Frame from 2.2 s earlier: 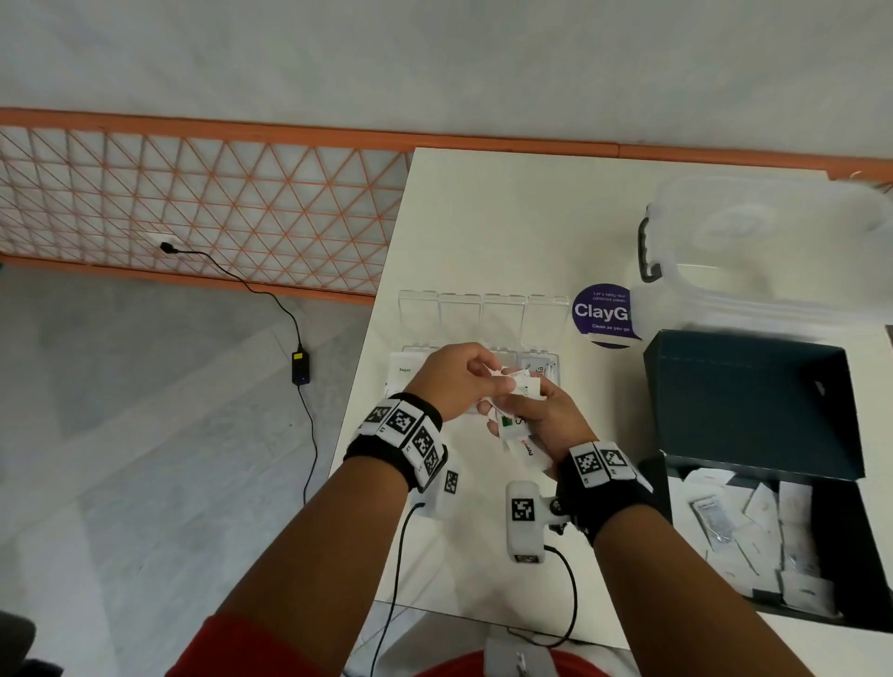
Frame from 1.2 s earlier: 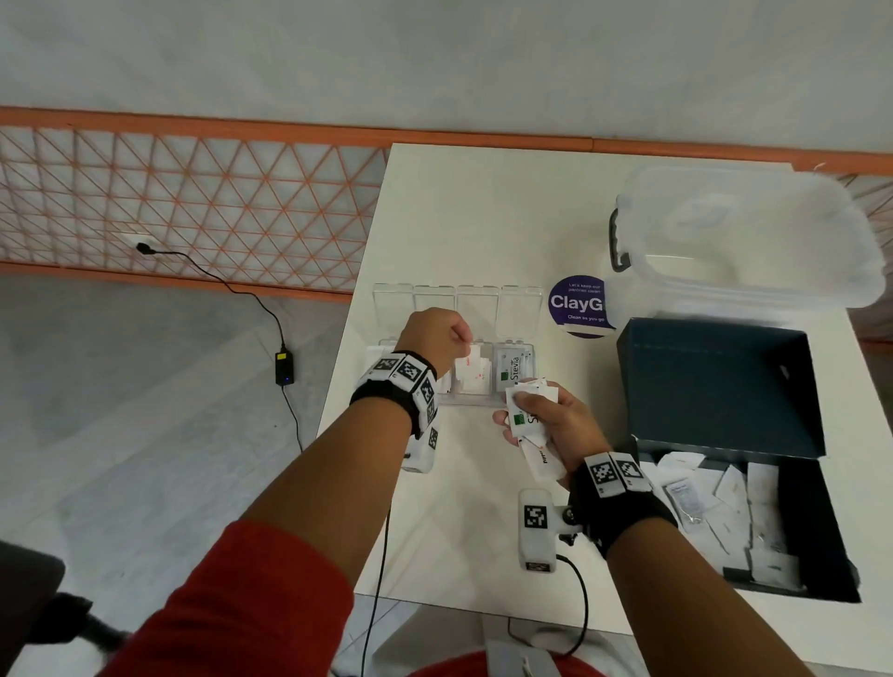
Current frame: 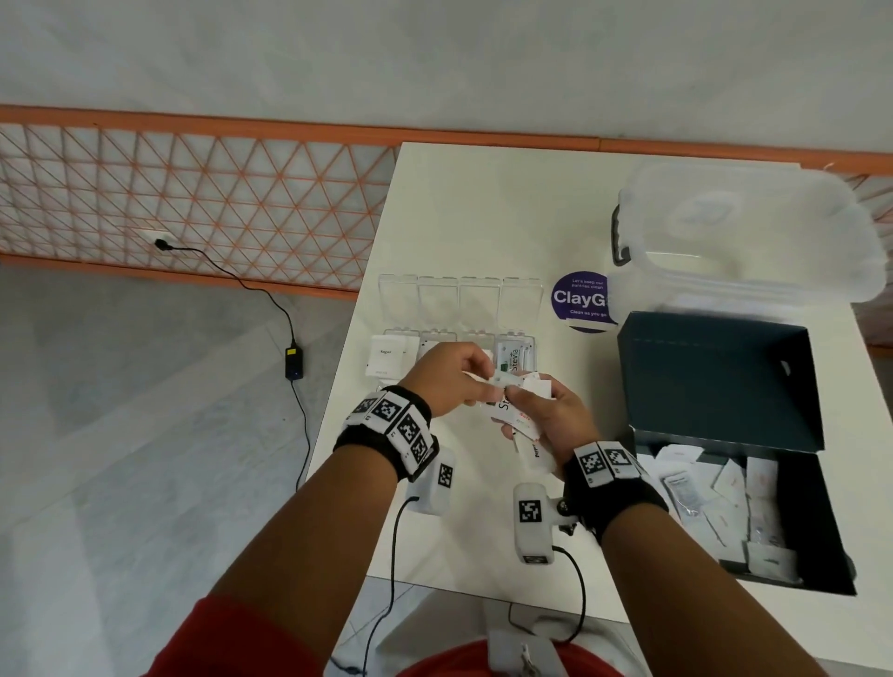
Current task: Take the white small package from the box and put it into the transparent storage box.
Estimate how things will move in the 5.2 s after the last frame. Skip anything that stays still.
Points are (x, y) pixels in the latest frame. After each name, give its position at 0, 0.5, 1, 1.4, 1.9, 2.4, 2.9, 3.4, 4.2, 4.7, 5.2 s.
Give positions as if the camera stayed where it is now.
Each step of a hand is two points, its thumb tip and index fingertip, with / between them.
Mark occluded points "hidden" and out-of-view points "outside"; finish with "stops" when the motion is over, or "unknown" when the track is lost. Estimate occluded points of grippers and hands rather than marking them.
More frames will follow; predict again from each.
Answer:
bunch of small white packets: (526, 408) (547, 414) (565, 417) (568, 413) (539, 401) (529, 388) (526, 386) (534, 382) (539, 388) (539, 394) (537, 386)
white Stevia packet: (505, 396) (509, 353) (517, 355) (523, 356) (520, 354) stops
white packet with red print: hidden (539, 425) (557, 424) (564, 413) (529, 410) (497, 396) (469, 354) (482, 364) stops
white packet with black print: (534, 452) (554, 461) (570, 460) (575, 450) (546, 443) (530, 439) (531, 435) (539, 430) (533, 435) (445, 357) (444, 359)
left hand: (499, 396)/(490, 378) (497, 350)/(502, 335) (522, 358)/(516, 349) (523, 356)/(526, 349) (543, 387)/(532, 365) (492, 383)/(498, 364) (453, 352)/(468, 343) (473, 359)/(478, 355) (537, 435)/(517, 420) (442, 353)/(446, 338) (439, 356)/(433, 350)
right hand: (507, 393)/(511, 387) (528, 401)/(533, 386) (545, 401)/(551, 388) (563, 388)/(556, 377) (532, 392)/(524, 373) (509, 390)/(512, 372) (509, 386)/(513, 371) (516, 379)/(518, 366) (522, 383)/(521, 372) (520, 385)/(525, 370) (519, 377)/(523, 364)

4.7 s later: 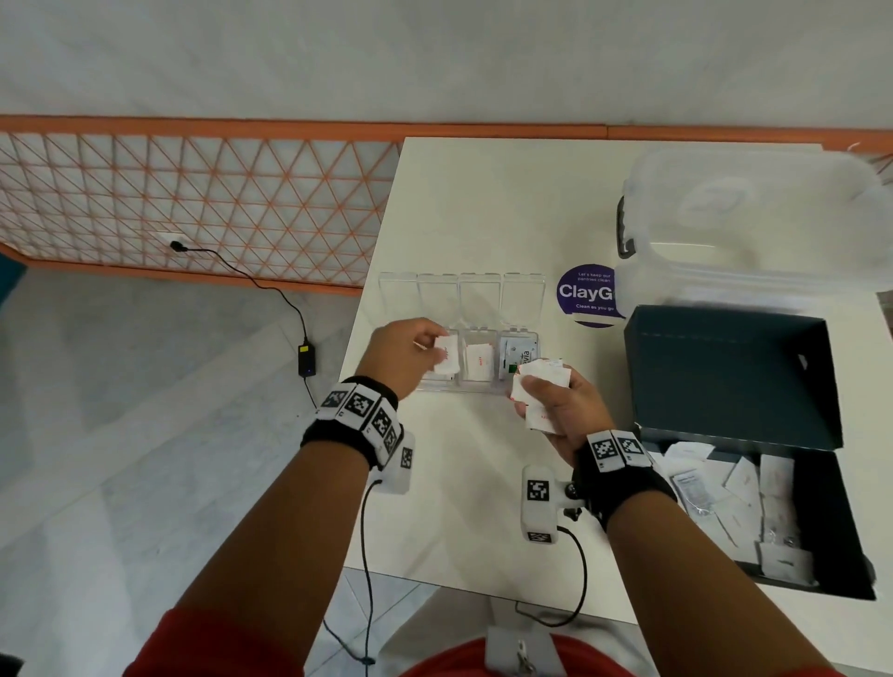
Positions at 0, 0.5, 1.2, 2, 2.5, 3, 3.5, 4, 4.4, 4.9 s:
white packet with red print: hidden hidden hidden (527, 385) (501, 375) (493, 354) (477, 357) (481, 361) hidden hidden
left hand: (442, 351)/(446, 336) (441, 354)/(435, 348) (394, 348)/(379, 340) (440, 343)/(423, 334) (505, 374)/(505, 362) (485, 344)/(489, 346) (463, 356)/(472, 345) (478, 364)/(477, 351) (505, 363)/(500, 355) (489, 381)/(512, 366)

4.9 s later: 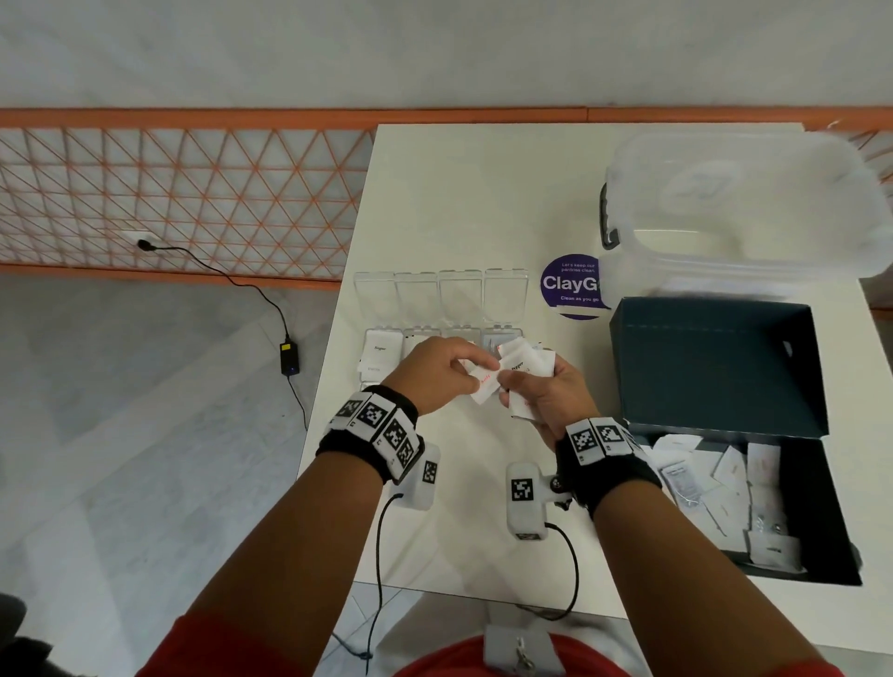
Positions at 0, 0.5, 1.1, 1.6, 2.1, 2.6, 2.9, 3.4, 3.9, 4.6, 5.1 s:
bunch of small white packets: (526, 373) (533, 369) (524, 371) (511, 381) (520, 379) (515, 377) (511, 382) (504, 401) (520, 392) (530, 383) (514, 391)
white packet with red print: (483, 381) (463, 361) (464, 359) (463, 360) (461, 361) (461, 361) (461, 361) hidden hidden hidden hidden
white packet with black print: hidden hidden hidden (476, 373) (418, 338) (428, 358) (427, 358) hidden hidden hidden hidden
left hand: (474, 383)/(497, 367) (462, 354)/(461, 339) (474, 353)/(470, 351) (489, 370)/(485, 337) (410, 336)/(405, 323) (420, 358)/(420, 344) (422, 353)/(420, 338) (495, 369)/(488, 347) (461, 351)/(459, 350) (456, 357)/(463, 354) (478, 354)/(476, 351)
right hand: (499, 378)/(507, 355) (511, 370)/(514, 351) (500, 376)/(507, 358) (488, 378)/(492, 365) (501, 368)/(502, 362) (496, 365)/(495, 360) (492, 371)/(491, 364) (488, 389)/(480, 368) (504, 388)/(503, 369) (514, 378)/(514, 364) (496, 389)/(498, 374)

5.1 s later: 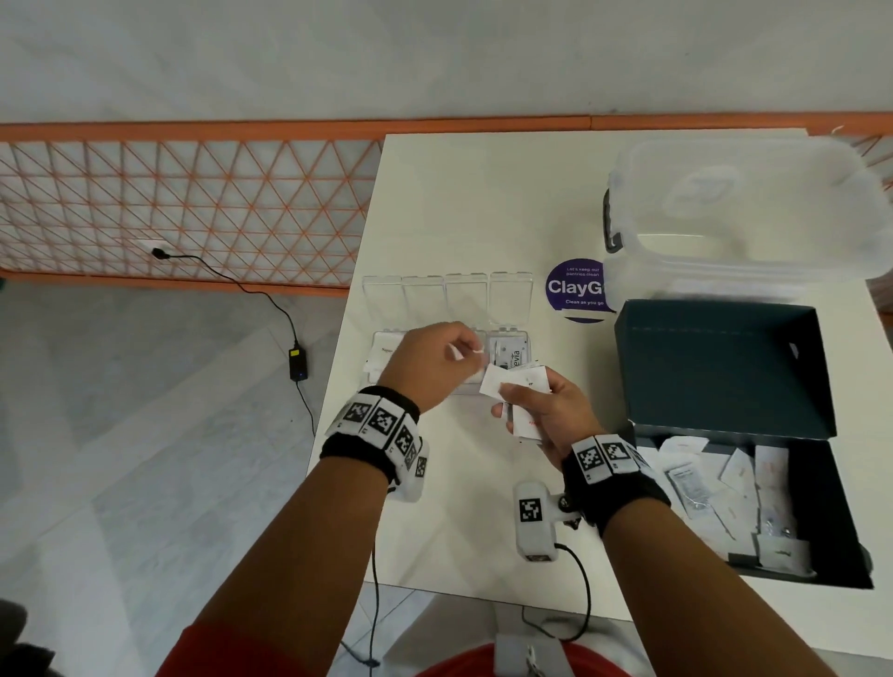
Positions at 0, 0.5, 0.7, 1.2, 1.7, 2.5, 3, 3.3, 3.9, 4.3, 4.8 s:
bunch of small white packets: (519, 392) (522, 395) (522, 392) (526, 385) (525, 389) (511, 390) (507, 387) (503, 379) (503, 373) (509, 374) (515, 380)
white packet with red print: (500, 382) (489, 387) (488, 381) (468, 357) (471, 363) (469, 361) (468, 360) (468, 360) hidden hidden hidden
white packet with black print: hidden hidden hidden hidden hidden (478, 374) (426, 348) (431, 360) stops
left hand: (483, 355)/(481, 352) (477, 392)/(476, 382) (472, 385)/(482, 380) (459, 361)/(468, 338) (458, 363)/(466, 346) (475, 368)/(492, 354) (424, 351)/(429, 327) (420, 358)/(426, 340) (481, 365)/(468, 346) (504, 411)/(500, 373) (479, 375)/(468, 364)
right hand: (501, 390)/(503, 375) (496, 386)/(499, 374) (496, 382)/(499, 371) (500, 377)/(506, 368) (524, 367)/(508, 363) (493, 373)/(489, 365) (490, 370)/(488, 363) (485, 363)/(484, 360) (490, 382)/(480, 359) (497, 375)/(488, 358) (507, 368)/(498, 350)

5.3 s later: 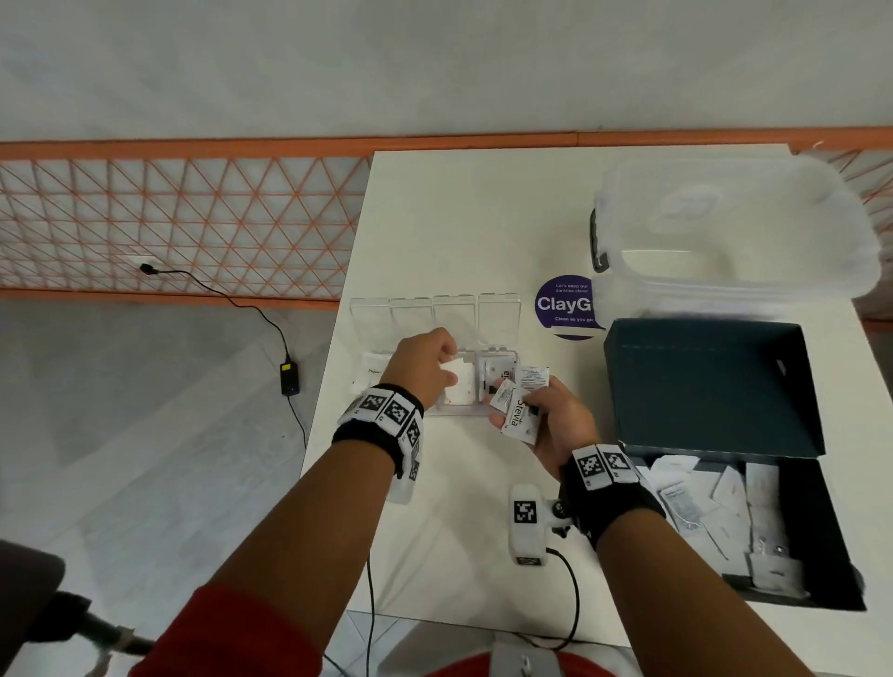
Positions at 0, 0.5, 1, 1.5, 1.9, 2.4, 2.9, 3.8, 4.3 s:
bunch of small white packets: (522, 405) (521, 396) (522, 394) (528, 389) (534, 395) (552, 397) (552, 393) hidden hidden
white Stevia packet: (523, 417) (514, 409) (491, 402) (471, 392) (474, 387) (502, 381) hidden hidden hidden
white Stevia packet: hidden hidden hidden (509, 386) (515, 393) (531, 397) (528, 393) (498, 374) (506, 381)
white Stevia packet: (534, 378) (537, 378) (531, 382) (552, 386) (554, 392) (572, 394) (563, 389) (557, 395) (545, 389)
left hand: (450, 377)/(453, 357) (465, 375)/(461, 363) (498, 407)/(499, 368) (463, 382)/(475, 378) (475, 389)/(485, 372) (503, 386)/(504, 368) (519, 381)/(512, 368) (488, 400)/(492, 389) (505, 408)/(507, 377)
right hand: (524, 402)/(512, 373) (513, 397)/(510, 373) (511, 401)/(504, 379) (522, 386)/(521, 377) (528, 390)/(526, 383) (545, 394)/(543, 387) (539, 396)/(537, 387) (545, 402)/(532, 388) (534, 398)/(526, 382)

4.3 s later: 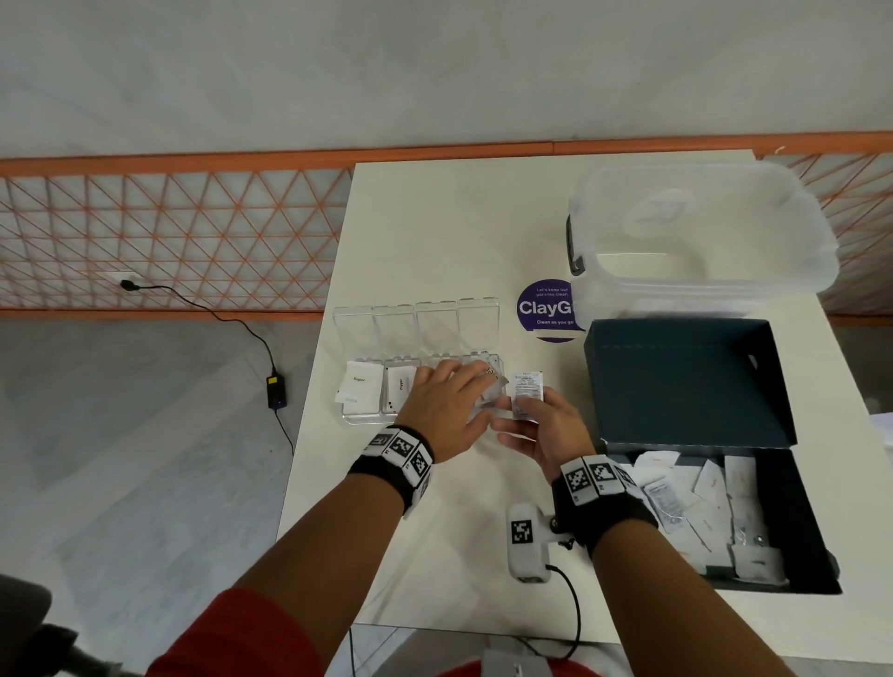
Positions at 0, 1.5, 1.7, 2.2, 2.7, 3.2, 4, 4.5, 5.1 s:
white Stevia packet: (527, 391) (491, 384) (480, 379) (480, 376) (483, 374) (479, 377) stops
left hand: (490, 411)/(491, 380) (487, 399)/(498, 375) (481, 392)/(484, 359) (486, 394)/(478, 372) (467, 397)/(479, 370) (488, 394)/(484, 366) (527, 405)/(513, 375) (666, 495)/(685, 485) (670, 499)/(682, 462)
right hand: (517, 400)/(509, 385) (512, 407)/(511, 380) (512, 402)/(505, 378) (492, 399)/(487, 389) (474, 403)/(476, 425) (505, 389)/(492, 398) (674, 419)/(666, 426) (776, 465)/(762, 461) (711, 505)/(701, 486)

